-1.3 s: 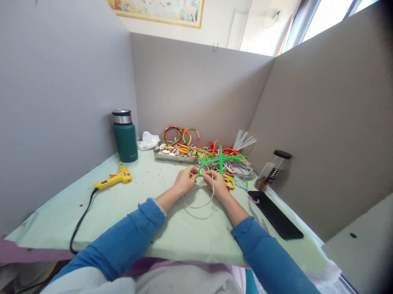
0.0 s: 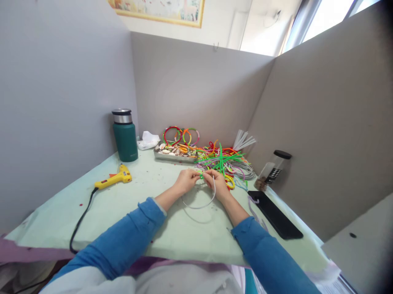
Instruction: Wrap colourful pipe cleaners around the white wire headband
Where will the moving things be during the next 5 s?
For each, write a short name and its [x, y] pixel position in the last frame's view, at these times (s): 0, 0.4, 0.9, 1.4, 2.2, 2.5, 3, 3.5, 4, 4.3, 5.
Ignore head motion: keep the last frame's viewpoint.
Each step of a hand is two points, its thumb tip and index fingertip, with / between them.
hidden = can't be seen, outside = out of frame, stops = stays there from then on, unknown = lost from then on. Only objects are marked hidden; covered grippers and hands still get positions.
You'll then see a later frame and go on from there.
white wire headband: [214, 194] [215, 195] [215, 194] [219, 201] [210, 185] [214, 193] [200, 183] [195, 180] [204, 189] [214, 196] [213, 191]
green pipe cleaner: [202, 173] [202, 173] [201, 168] [208, 179] [204, 174] [206, 177] [202, 172] [203, 174] [202, 171] [202, 173] [197, 172]
left hand: [200, 177]/[202, 178] [200, 176]/[200, 177] [197, 170]/[197, 172] [206, 181]/[207, 182] [199, 174]/[198, 177] [202, 184]/[200, 189] [200, 175]/[197, 179] [201, 180]/[200, 183] [205, 185]/[200, 188] [205, 182]/[199, 188] [200, 178]/[198, 182]
right hand: [203, 174]/[204, 176] [203, 173]/[204, 175] [202, 173]/[201, 180] [206, 170]/[206, 176] [216, 166]/[214, 171] [213, 167]/[211, 172] [207, 172]/[206, 173] [203, 177]/[203, 176] [200, 179]/[201, 179] [202, 175]/[203, 181] [201, 175]/[202, 180]

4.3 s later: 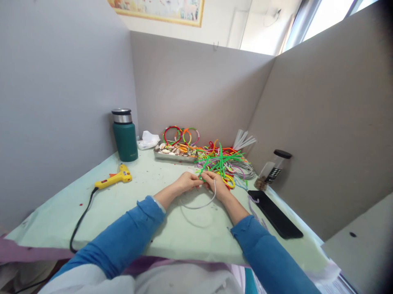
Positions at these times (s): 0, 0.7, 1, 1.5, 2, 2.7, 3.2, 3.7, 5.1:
left hand: [204, 182]/[199, 188] [200, 177]/[198, 181] [200, 176]/[196, 181] [201, 175]/[198, 176] [201, 175]/[197, 176] [199, 176]/[197, 175] [199, 175]/[200, 178] [200, 178]/[200, 182] [200, 177]/[199, 176]

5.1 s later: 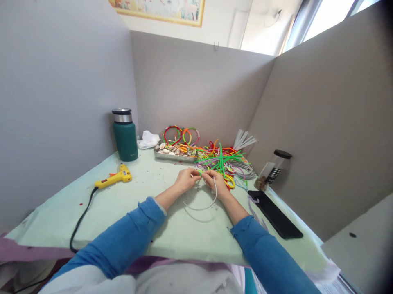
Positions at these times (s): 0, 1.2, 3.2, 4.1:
white wire headband: [216, 195] [212, 189] [202, 182] [212, 189]
left hand: [200, 177]/[199, 176] [200, 175]/[199, 179] [199, 184]/[196, 189] [199, 182]/[196, 187]
right hand: [202, 174]/[203, 177] [202, 175]/[202, 179] [201, 178]/[197, 176] [200, 178]/[194, 175]

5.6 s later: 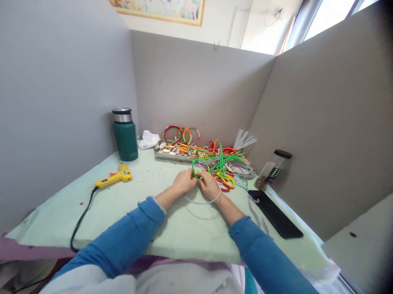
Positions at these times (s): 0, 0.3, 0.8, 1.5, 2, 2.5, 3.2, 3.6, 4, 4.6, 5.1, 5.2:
white wire headband: [218, 196] [222, 199] [225, 199] [225, 200] [222, 201] [212, 191] [217, 195] [221, 195] [219, 195] [216, 194] [211, 190] [211, 189]
green pipe cleaner: [194, 167] [197, 169] [205, 175] [192, 169] [189, 170] [190, 170] [193, 171] [199, 183] [202, 185] [195, 189] [198, 168] [197, 167]
left hand: [194, 178]/[194, 177] [195, 177]/[198, 175] [199, 180]/[202, 177] [201, 176]/[200, 175] [201, 174]/[198, 179] [200, 174]/[199, 178] [202, 175]/[198, 173] [199, 176]/[203, 177] [203, 175]/[202, 174] [198, 176]/[199, 177] [199, 175]/[200, 170] [199, 175]/[199, 172]
right hand: [199, 179]/[195, 177] [200, 178]/[196, 175] [201, 175]/[198, 173] [202, 172]/[200, 170] [202, 174]/[200, 169] [202, 173]/[202, 174] [206, 172]/[205, 174] stops

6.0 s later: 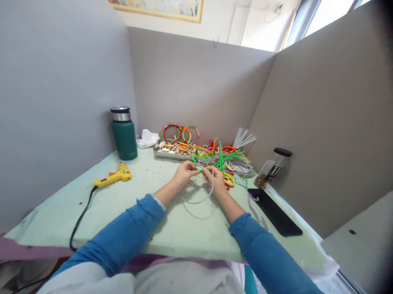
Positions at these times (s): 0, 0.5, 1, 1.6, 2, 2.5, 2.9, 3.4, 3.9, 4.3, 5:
left hand: [201, 171]/[195, 169] [198, 173]/[199, 172] [200, 174]/[200, 172] [201, 174]/[199, 176] [200, 175]/[198, 173] [200, 174]/[199, 173] [201, 175]/[199, 177] [202, 175]/[199, 172] [201, 173]/[199, 174] [201, 169]/[197, 176] [203, 170]/[200, 175]

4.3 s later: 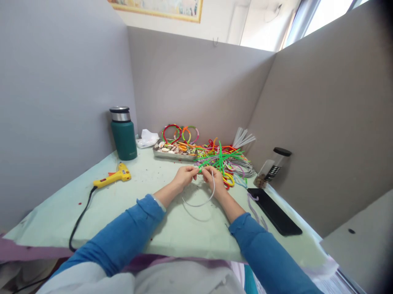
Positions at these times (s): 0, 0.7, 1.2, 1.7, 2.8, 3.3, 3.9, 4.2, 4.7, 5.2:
green pipe cleaner: [201, 167] [199, 166] [200, 169] [202, 167] [203, 182] [203, 183] [198, 185] [200, 186] stops
left hand: [201, 169]/[197, 176] [203, 170]/[200, 175] [200, 169]/[197, 170] [198, 170]/[200, 167] [200, 173]/[197, 179] [203, 170]/[197, 178] unknown

